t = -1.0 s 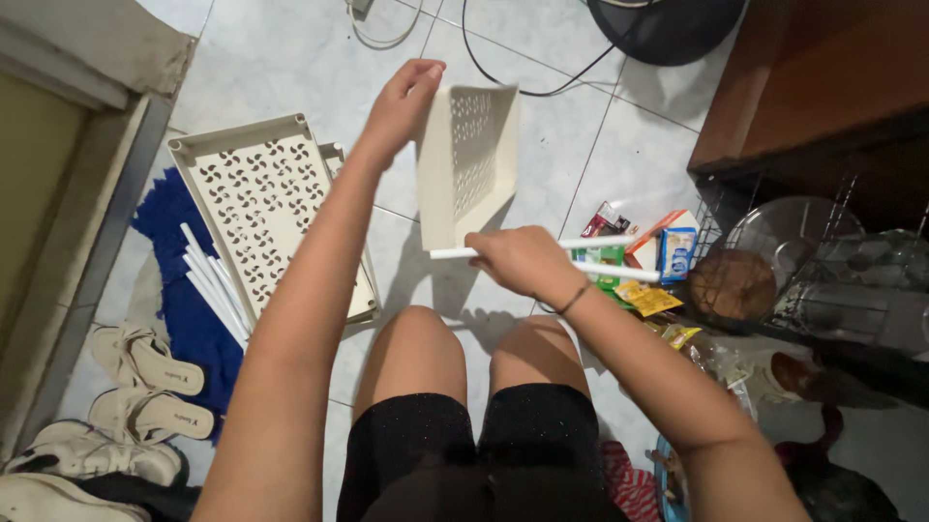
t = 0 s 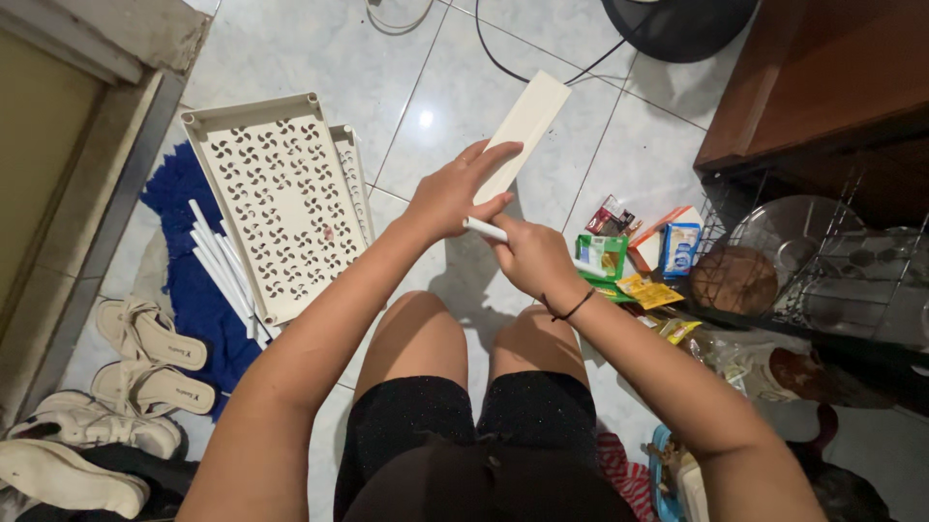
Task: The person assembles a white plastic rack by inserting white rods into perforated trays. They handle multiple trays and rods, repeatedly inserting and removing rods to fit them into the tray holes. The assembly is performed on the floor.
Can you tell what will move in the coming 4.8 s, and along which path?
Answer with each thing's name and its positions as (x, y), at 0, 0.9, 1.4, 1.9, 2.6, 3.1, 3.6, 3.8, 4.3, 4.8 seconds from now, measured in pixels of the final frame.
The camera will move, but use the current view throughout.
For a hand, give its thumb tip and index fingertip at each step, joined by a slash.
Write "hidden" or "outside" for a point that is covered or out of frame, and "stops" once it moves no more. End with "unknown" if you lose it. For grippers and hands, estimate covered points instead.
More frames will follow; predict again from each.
white perforated plastic tray: (515, 145) (524, 158) (520, 177) (519, 164) (479, 187) (491, 187) (507, 185) (508, 200) (484, 253) (484, 253)
pair of white plastic rods: (534, 249) (559, 290) (533, 310) (577, 283) (550, 232) (519, 221) (512, 234) (503, 249) (473, 249) (184, 288)
left hand: (509, 201)/(517, 145) (507, 203)/(523, 159) (506, 206)/(525, 169) (489, 169)/(496, 129) (401, 224)/(391, 201) (413, 221)/(402, 200) (417, 200)/(413, 176) (412, 202)/(411, 178) (450, 287)/(452, 277) (209, 309)/(194, 305)
right hand: (493, 239)/(490, 229) (515, 270)/(505, 243) (506, 250)/(484, 259) (570, 296)/(567, 274) (550, 190)/(540, 190) (520, 189)/(510, 191) (507, 206)/(497, 209) (498, 220)/(488, 223) (460, 243)/(452, 246) (425, 301)/(423, 281)

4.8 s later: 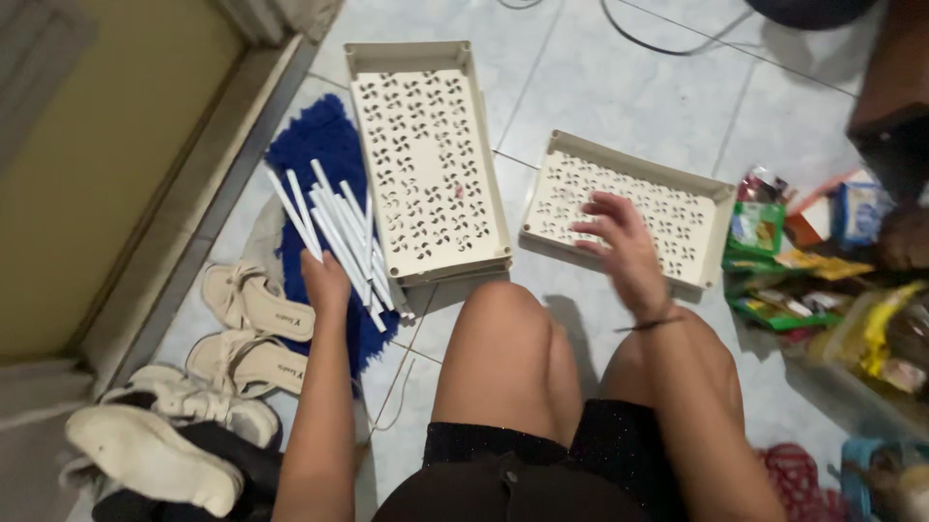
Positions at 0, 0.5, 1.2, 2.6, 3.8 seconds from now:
white perforated plastic tray: (627, 212) (627, 212) (627, 212) (654, 200) (684, 196)
pair of white plastic rods: (305, 225) (340, 241) hidden hidden hidden
dark gray cloth: hidden hidden (759, 281) outside (696, 190)
left hand: (327, 249)/(313, 245) (331, 250)/(304, 236) (601, 244)/(605, 194) (668, 264)/(671, 258) (644, 222)/(618, 175)
right hand: (604, 218)/(598, 198) (827, 390)/(804, 377) (849, 337)/(847, 311) outside (642, 176)/(672, 153)

